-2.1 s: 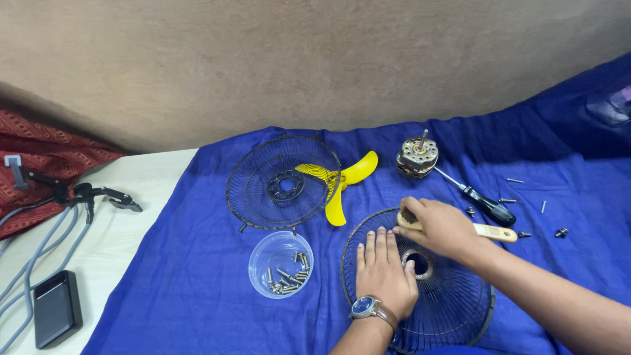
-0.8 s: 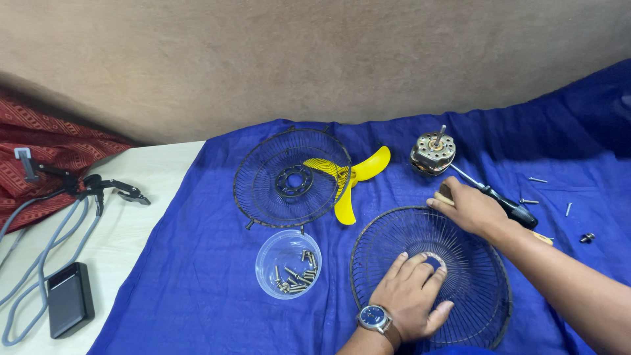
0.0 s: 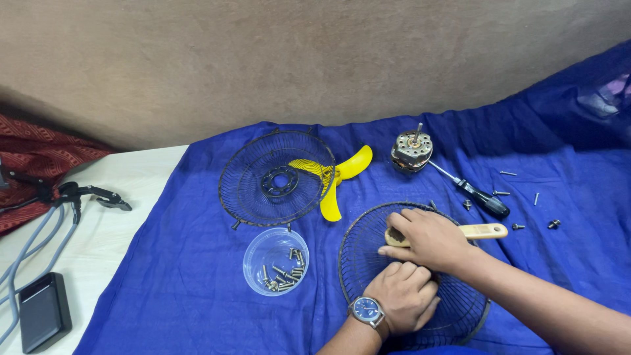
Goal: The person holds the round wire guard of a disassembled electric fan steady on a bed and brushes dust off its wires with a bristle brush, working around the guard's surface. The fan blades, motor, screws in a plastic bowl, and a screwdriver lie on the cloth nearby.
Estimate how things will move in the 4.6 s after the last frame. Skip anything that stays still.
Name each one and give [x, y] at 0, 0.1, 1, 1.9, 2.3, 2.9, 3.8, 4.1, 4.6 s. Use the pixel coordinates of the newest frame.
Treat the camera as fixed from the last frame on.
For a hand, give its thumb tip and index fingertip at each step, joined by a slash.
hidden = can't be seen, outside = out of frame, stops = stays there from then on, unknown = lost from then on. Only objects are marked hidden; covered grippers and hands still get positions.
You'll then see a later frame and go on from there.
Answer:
wooden-handled bristle brush: [447, 234] [439, 225] [417, 197] [471, 210] [468, 241] [465, 240] [462, 210] [449, 208] [447, 245]
left hand: [438, 303]/[433, 289] [439, 307]/[434, 287] [452, 312]/[437, 274] [438, 285]/[426, 256] [425, 273]/[422, 262] [450, 300]/[427, 267] [446, 309]/[434, 262] [446, 294]/[431, 252] [442, 288]/[419, 246]
right hand: [382, 253]/[393, 228] [377, 242]/[392, 222] [364, 215]/[374, 198] [423, 200]/[445, 188] [403, 232]/[420, 212] [399, 235]/[414, 218] [403, 202]/[416, 188] [401, 202]/[411, 187] [396, 237]/[403, 220]

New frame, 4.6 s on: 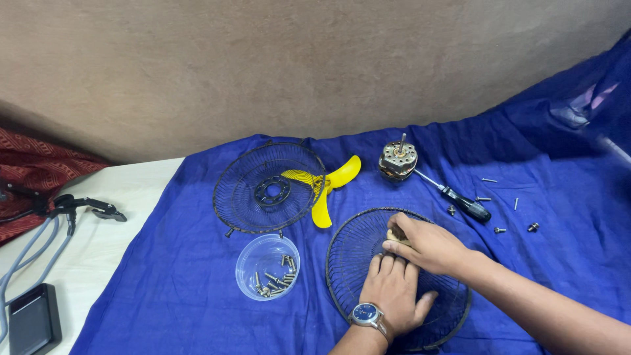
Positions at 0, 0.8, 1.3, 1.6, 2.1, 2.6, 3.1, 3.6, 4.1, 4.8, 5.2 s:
round black wire fan guard: [398, 277] [402, 278] [403, 278] [402, 278] [402, 280] [404, 279] [406, 280] [402, 280] [403, 279] [410, 283] [413, 282]
wooden-handled bristle brush: [437, 251] [449, 223] [447, 212] [450, 216] [449, 251] [432, 207] [425, 204] [436, 220] [424, 233] [388, 205] [401, 203]
left hand: [433, 294]/[409, 253] [439, 299]/[422, 258] [440, 302]/[423, 261] [440, 301]/[421, 258] [437, 302]/[417, 279] [438, 306]/[422, 277] [440, 311]/[423, 286] [435, 303]/[420, 279] [437, 306]/[424, 290] [444, 312]/[430, 293] [447, 306]/[427, 265]
right hand: [387, 245]/[394, 229] [403, 212]/[417, 200] [404, 206]/[420, 194] [405, 207]/[421, 194] [386, 250]/[393, 225] [381, 221]/[384, 203] [373, 208]/[379, 197] [379, 231]/[386, 213] [376, 265]/[377, 241] [344, 235]/[343, 214] [349, 219]/[358, 203]

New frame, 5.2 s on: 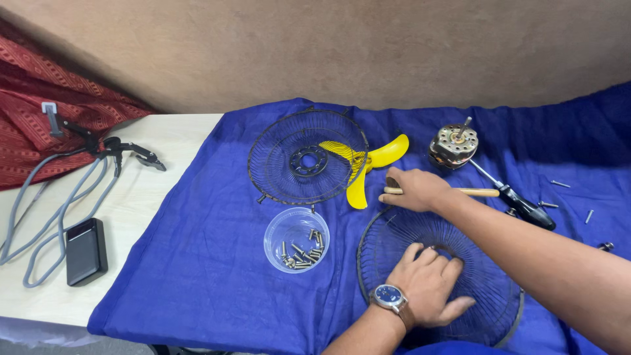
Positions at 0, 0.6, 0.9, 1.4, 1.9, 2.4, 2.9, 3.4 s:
round black wire fan guard: [440, 277] [448, 280] [425, 268] [427, 273] [430, 277] stops
wooden-handled bristle brush: [442, 191] [508, 208] [503, 218] [487, 238] [481, 223] [485, 216] [492, 249] [490, 253]
left hand: [473, 308]/[460, 262] [433, 326]/[468, 284] [433, 299]/[440, 258] [452, 300]/[445, 263] [460, 310]/[454, 271] [464, 311]/[455, 274] [460, 305]/[448, 273] [462, 305]/[450, 273]
right hand: [382, 199]/[393, 184] [456, 193]/[472, 186] [455, 206]/[470, 199] [420, 237]/[428, 215] [432, 206]/[450, 194] [438, 199]/[451, 185] [426, 230]/[437, 209] [427, 233]/[440, 210]

